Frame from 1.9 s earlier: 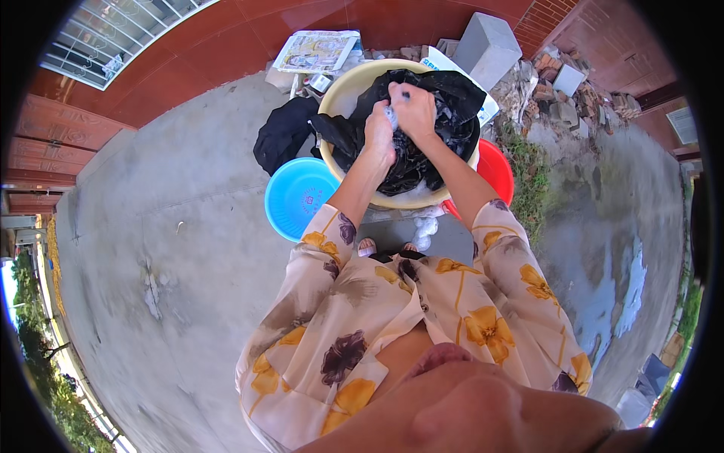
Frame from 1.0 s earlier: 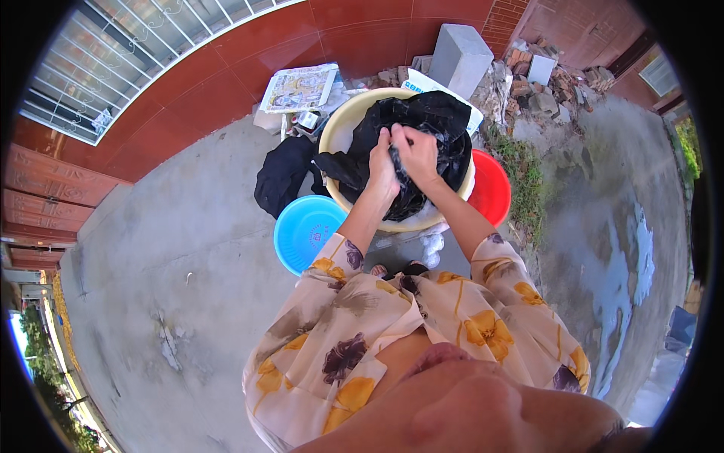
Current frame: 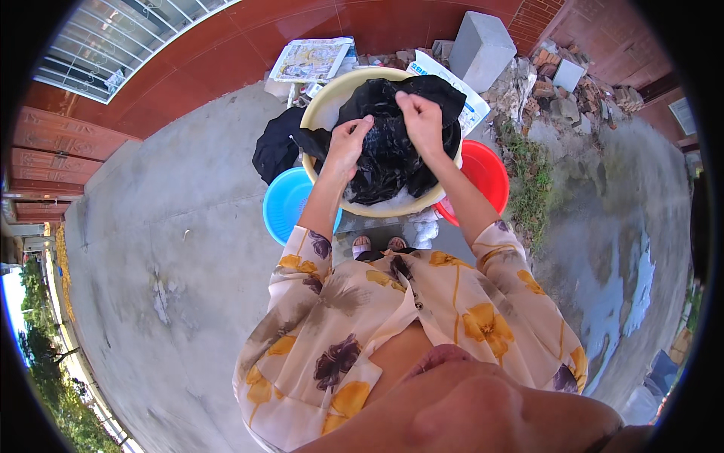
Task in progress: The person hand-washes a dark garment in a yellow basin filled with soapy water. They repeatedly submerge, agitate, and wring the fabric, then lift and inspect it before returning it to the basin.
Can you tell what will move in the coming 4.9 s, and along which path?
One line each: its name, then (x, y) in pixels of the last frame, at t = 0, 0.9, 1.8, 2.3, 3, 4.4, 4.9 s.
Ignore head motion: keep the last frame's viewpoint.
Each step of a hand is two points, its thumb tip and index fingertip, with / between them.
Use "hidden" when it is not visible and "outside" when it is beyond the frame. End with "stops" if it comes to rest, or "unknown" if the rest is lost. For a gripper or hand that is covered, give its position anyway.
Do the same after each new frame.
wet black garment: (389, 138) (385, 132) (343, 106) (365, 145) (367, 142) (387, 143) (396, 142)
left hand: (367, 116)/(371, 123) (387, 131)/(385, 140) (309, 53)/(300, 52) (317, 154)/(322, 155) (311, 143)/(331, 116) (363, 95)/(373, 105) (352, 91)/(364, 99)
right hand: (398, 97)/(403, 116) (355, 145)/(358, 146) (361, 58)/(362, 76) (328, 103)/(315, 79) (390, 84)/(384, 79) (392, 84)/(394, 93) (363, 96)/(371, 101)

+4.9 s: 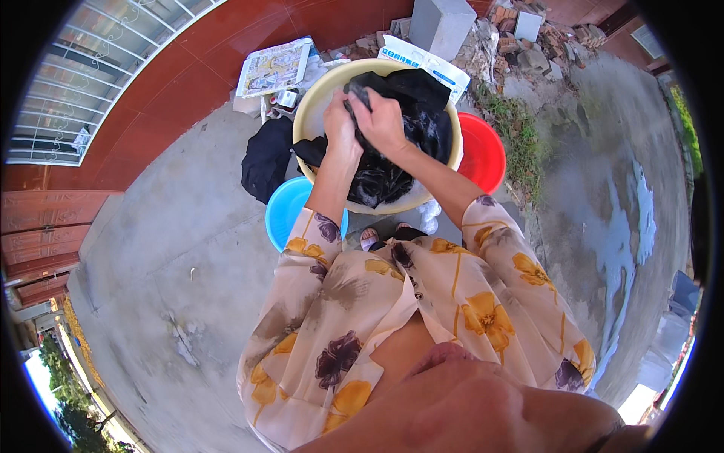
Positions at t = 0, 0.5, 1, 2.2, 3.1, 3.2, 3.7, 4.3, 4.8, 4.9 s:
wet black garment: (394, 136) (387, 134) (380, 122) (406, 132) (390, 134) (390, 133) (384, 130) (390, 127) (374, 128) (381, 125)
left hand: (335, 94)/(350, 99) (385, 142)/(371, 109) (404, 153)/(379, 118) outside (360, 134)/(336, 123) (359, 136)/(335, 125) (366, 129)/(364, 126) (363, 125)/(363, 117) (359, 104)/(380, 99) (364, 101)/(377, 100)
right hand: (351, 97)/(358, 100) (421, 147)/(420, 118) (404, 65)/(396, 69) (444, 87)/(435, 83) (433, 96)/(419, 95) (426, 109)/(417, 103) (422, 76)/(412, 69) (429, 74)/(423, 69) (356, 119)/(367, 119) (365, 107)/(375, 112)

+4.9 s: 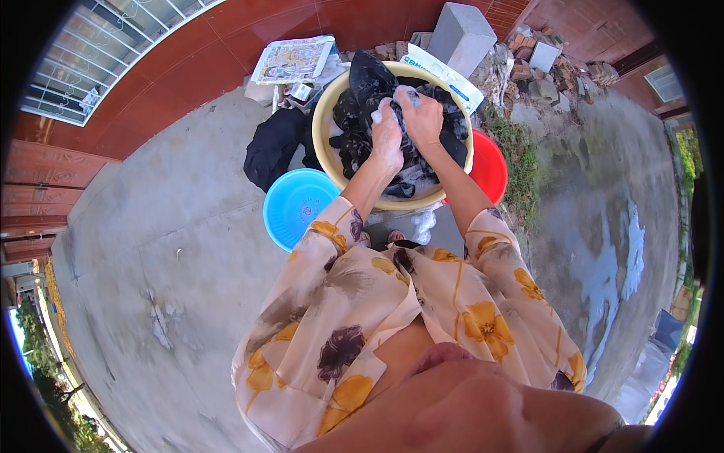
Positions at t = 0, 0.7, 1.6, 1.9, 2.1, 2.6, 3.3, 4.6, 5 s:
left hand: (382, 100)/(395, 101) (383, 103)/(394, 108) (388, 109)/(396, 113) (383, 96)/(399, 102) (364, 80)/(381, 85) (372, 103)/(389, 111) (395, 113)/(391, 107) (367, 108)/(371, 114) (367, 102)/(381, 113)
right hand: (385, 104)/(393, 111) (385, 111)/(392, 118) (379, 123)/(386, 125) (407, 103)/(410, 107) (429, 86)/(419, 94) (377, 126)/(386, 130) (409, 113)/(414, 108) (380, 112)/(393, 125) (373, 121)/(376, 129)

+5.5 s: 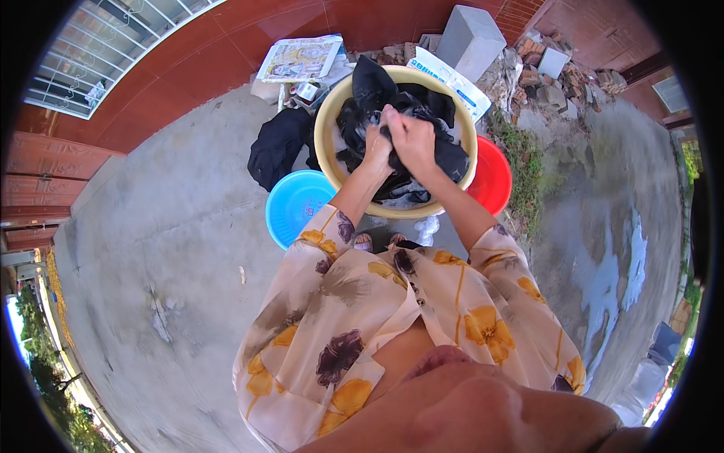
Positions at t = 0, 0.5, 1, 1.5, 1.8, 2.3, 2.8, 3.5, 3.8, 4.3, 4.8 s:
wet black garment: (398, 129) (403, 133) (406, 138) (433, 126) (460, 114) (408, 120) (399, 138) (404, 138) stops
left hand: (382, 109)/(393, 119) (391, 109)/(400, 120) (404, 114)/(396, 106) (430, 60)/(424, 66) outside (362, 66)/(353, 55) (369, 124)/(375, 119) (387, 119)/(388, 114) (382, 126)/(384, 119) (380, 113)/(382, 122) (381, 120)/(381, 115)
right hand: (390, 110)/(390, 123) (396, 111)/(399, 125) (418, 126)/(421, 116) (494, 117)/(483, 112) (548, 50)/(532, 43) (466, 50)/(450, 39) (377, 120)/(381, 101) (390, 111)/(394, 93) (387, 118)/(389, 101) (413, 105)/(408, 103) (381, 135)/(393, 136)

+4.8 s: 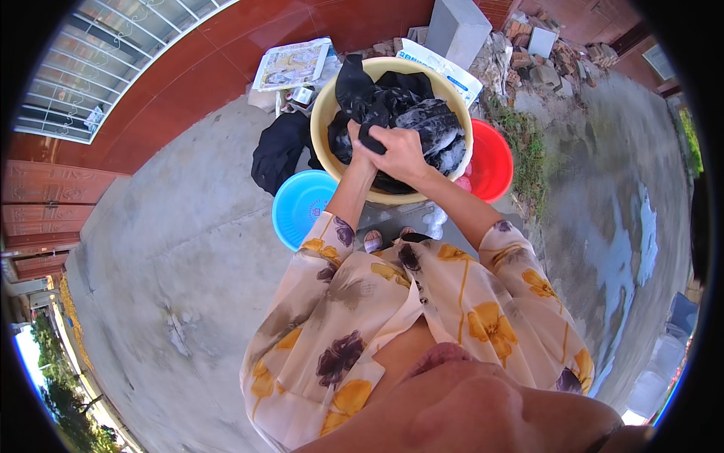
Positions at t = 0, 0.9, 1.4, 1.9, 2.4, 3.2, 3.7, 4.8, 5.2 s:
wet black garment: (396, 125) (397, 129) (394, 123) (392, 124) (393, 135) (395, 147) (396, 131) (395, 132) (393, 138)
left hand: (373, 113)/(373, 108) (383, 113)/(382, 112) (369, 113)/(367, 108) (376, 115)/(377, 112) (391, 138)/(377, 113) (376, 113)/(374, 117) (369, 75)/(363, 67) (372, 97)/(384, 102) (408, 146)/(391, 116)
right hand: (372, 127)/(385, 127) (397, 88)/(395, 101) (381, 132)/(391, 132) (370, 119)/(383, 133) (397, 116)/(413, 89) (409, 104)/(411, 96) (418, 109)/(408, 89) (375, 104)/(379, 111) (397, 111)/(410, 86)

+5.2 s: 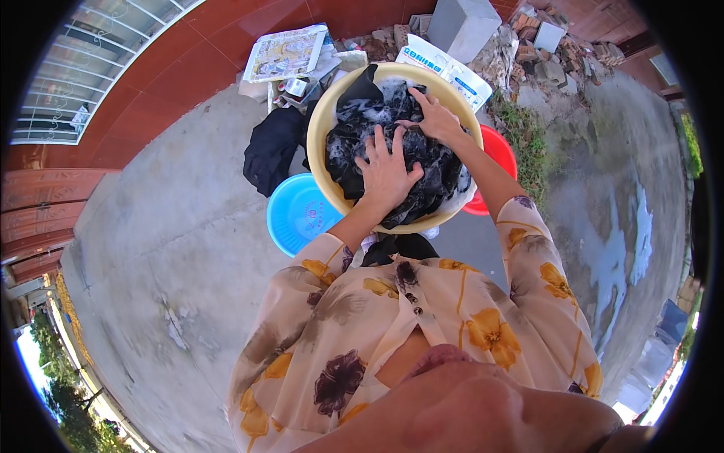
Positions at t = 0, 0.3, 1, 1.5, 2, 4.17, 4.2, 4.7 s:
wet black garment: (396, 152) (397, 162) (396, 145) (389, 142) (390, 134) (391, 141) stops
left hand: (413, 164)/(395, 130) (403, 154)/(387, 142) (347, 113)/(352, 108) (318, 96)/(327, 80) (389, 130)/(387, 123) (374, 123)/(387, 123) (375, 124)/(388, 124) (380, 141)/(367, 132)
right hand: (401, 121)/(416, 91) (411, 120)/(413, 107) (414, 107)/(417, 77) (435, 95)/(433, 92) (420, 77)/(432, 67) (381, 135)/(385, 135) (383, 136)/(386, 135) (400, 86)/(408, 73)

